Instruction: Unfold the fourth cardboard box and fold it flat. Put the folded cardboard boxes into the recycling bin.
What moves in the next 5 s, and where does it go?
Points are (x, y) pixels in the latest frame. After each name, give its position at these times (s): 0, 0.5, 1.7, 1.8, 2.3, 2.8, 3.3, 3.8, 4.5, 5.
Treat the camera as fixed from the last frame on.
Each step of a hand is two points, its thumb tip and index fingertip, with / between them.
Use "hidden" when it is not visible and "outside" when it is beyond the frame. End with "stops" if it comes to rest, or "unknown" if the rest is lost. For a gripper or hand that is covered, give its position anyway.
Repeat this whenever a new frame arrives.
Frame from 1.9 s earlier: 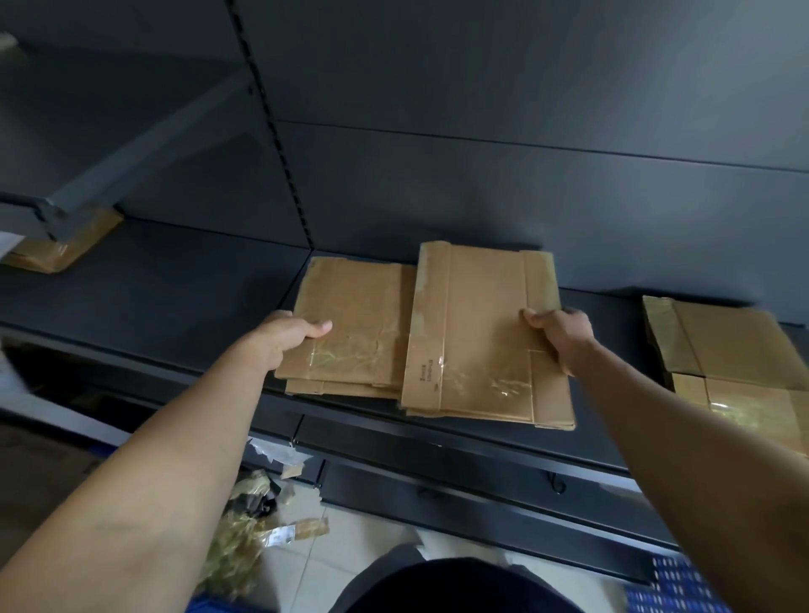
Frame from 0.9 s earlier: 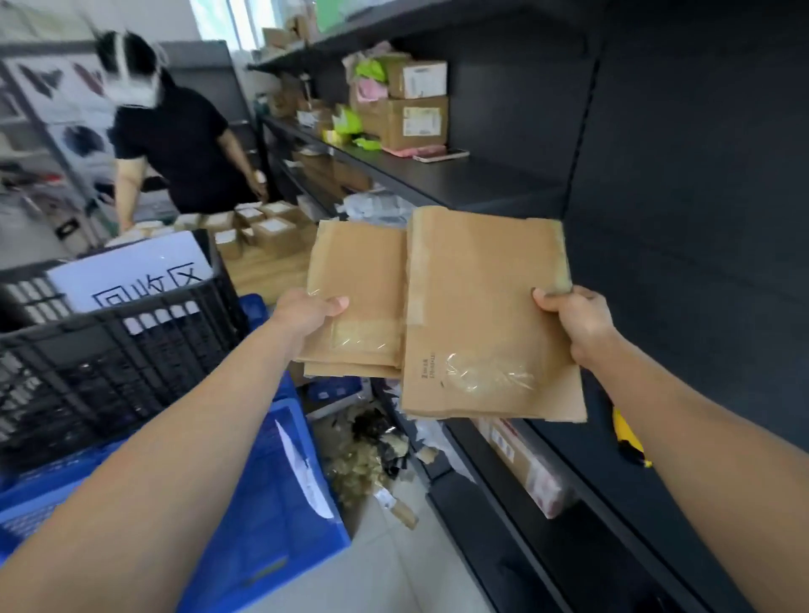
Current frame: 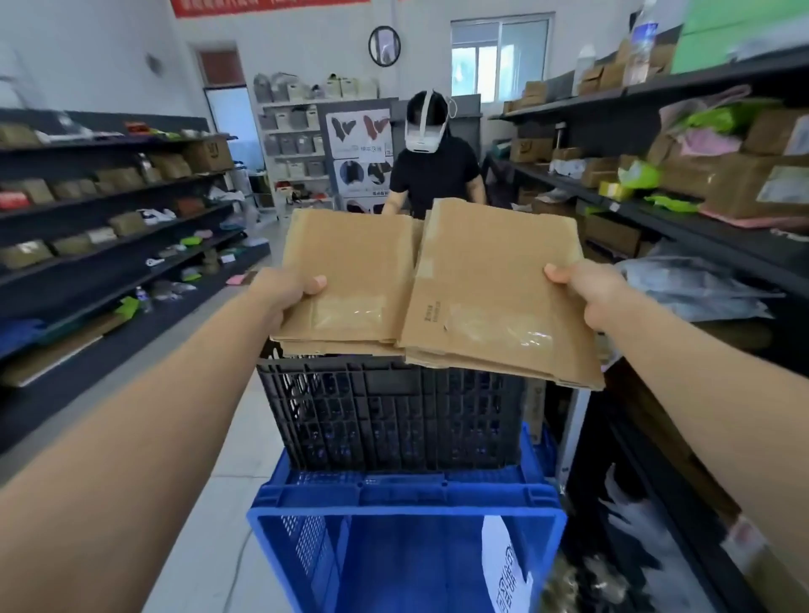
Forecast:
smaller stack of flattened cardboard boxes: (348, 282) (338, 290) (353, 369) (354, 374) (357, 387) (359, 370) (359, 370) hidden hidden hidden
larger stack of flattened cardboard boxes: (502, 291) (471, 288) (443, 369) (441, 374) (443, 387) (434, 358) (434, 358) hidden hidden hidden
right hand: (538, 265)/(559, 269) (493, 263)/(507, 260) unknown

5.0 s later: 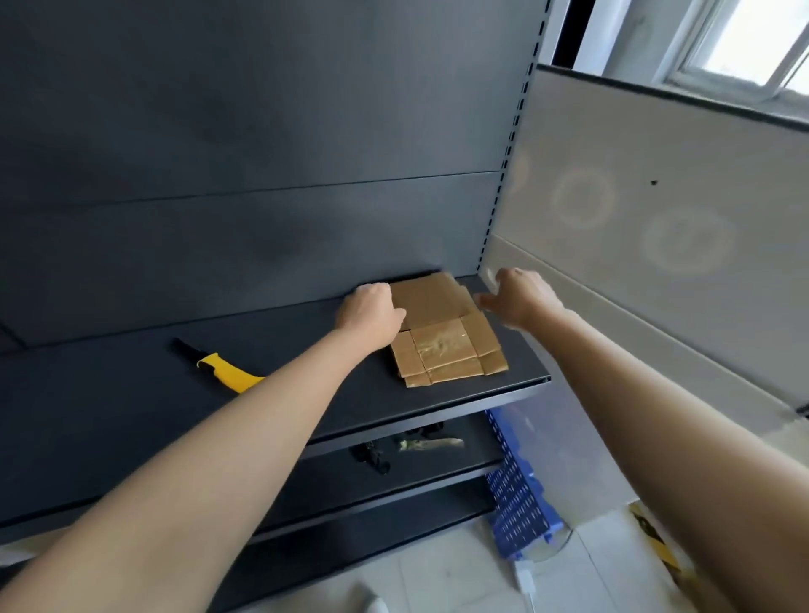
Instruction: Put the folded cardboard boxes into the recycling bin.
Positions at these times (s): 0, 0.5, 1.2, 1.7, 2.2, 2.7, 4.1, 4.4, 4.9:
flattened cardboard box with pale taped edge: (439, 326) (439, 326) (425, 322) (335, 296) outside hidden hidden hidden hidden
flattened brown cardboard box: hidden (462, 371) (484, 336) (431, 286) (137, 365) hidden hidden hidden hidden
left hand: (396, 306)/(384, 302) (410, 319)/(377, 317) (399, 325)/(376, 330) (301, 309)/(270, 304) outside unknown
right hand: (475, 293)/(499, 295) (460, 308)/(482, 302) (480, 304)/(479, 310) (458, 237)/(461, 238) (155, 254)/(144, 245) unknown

